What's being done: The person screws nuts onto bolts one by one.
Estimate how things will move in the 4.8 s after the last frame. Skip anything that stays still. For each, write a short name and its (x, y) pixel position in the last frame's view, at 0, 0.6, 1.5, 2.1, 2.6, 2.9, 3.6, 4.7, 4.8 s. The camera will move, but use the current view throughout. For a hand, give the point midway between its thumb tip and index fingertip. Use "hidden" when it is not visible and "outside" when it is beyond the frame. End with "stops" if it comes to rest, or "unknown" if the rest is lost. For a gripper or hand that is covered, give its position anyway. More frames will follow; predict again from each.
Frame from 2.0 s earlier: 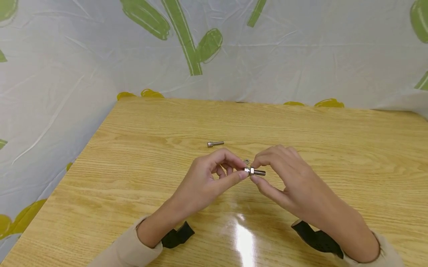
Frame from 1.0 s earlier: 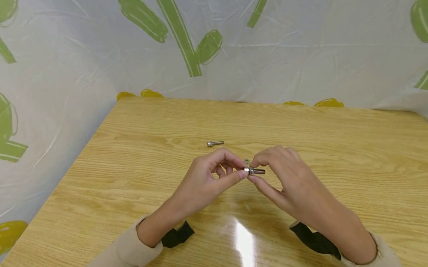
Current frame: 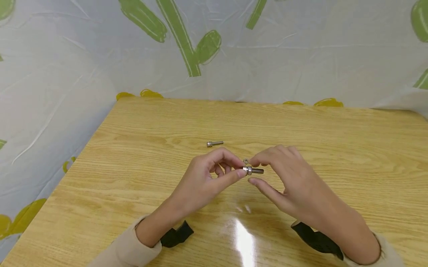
silver socket-head bolt: (253, 171) (253, 171) (252, 170) (251, 170) (243, 161) (225, 147) (215, 148) stops
silver hex nut: (249, 171) (249, 170) (249, 171) (247, 171) (240, 161) (223, 148) (214, 148) stops
left hand: (252, 171) (251, 171) (251, 171) (250, 170) (243, 162) (227, 149) (220, 146) stops
right hand: (256, 174) (256, 174) (256, 174) (255, 173) (261, 158) (260, 160) (263, 164) unknown

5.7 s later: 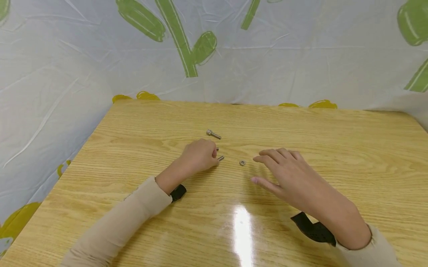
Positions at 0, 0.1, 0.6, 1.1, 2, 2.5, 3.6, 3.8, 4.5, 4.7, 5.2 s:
silver socket-head bolt: (220, 159) (220, 159) (219, 160) (220, 159) (226, 166) (231, 174) (227, 169) (227, 168) (232, 164) (237, 163) (244, 164)
silver hex nut: (242, 163) (242, 163) (242, 163) (242, 163) (242, 163) (242, 163) (243, 160) (244, 159) (253, 156) (253, 160) (253, 164)
left hand: (221, 162) (220, 162) (217, 163) (220, 163) (228, 168) (233, 176) (229, 170) (228, 169) (234, 165) (239, 164) (244, 165)
right hand: (260, 169) (259, 169) (259, 169) (259, 169) (257, 165) (251, 161) (253, 163) (253, 161) (263, 158) (261, 163) (262, 167)

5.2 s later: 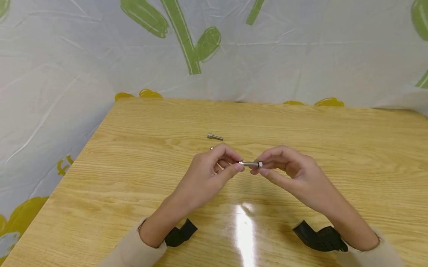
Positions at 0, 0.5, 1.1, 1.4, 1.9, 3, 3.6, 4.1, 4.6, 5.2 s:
silver socket-head bolt: (249, 164) (249, 164) (249, 164) (250, 166) (251, 167) (253, 167) (256, 170) (253, 166) stops
silver hex nut: (260, 165) (259, 164) (260, 166) (260, 168) (262, 168) (263, 168) (267, 172) (264, 168) stops

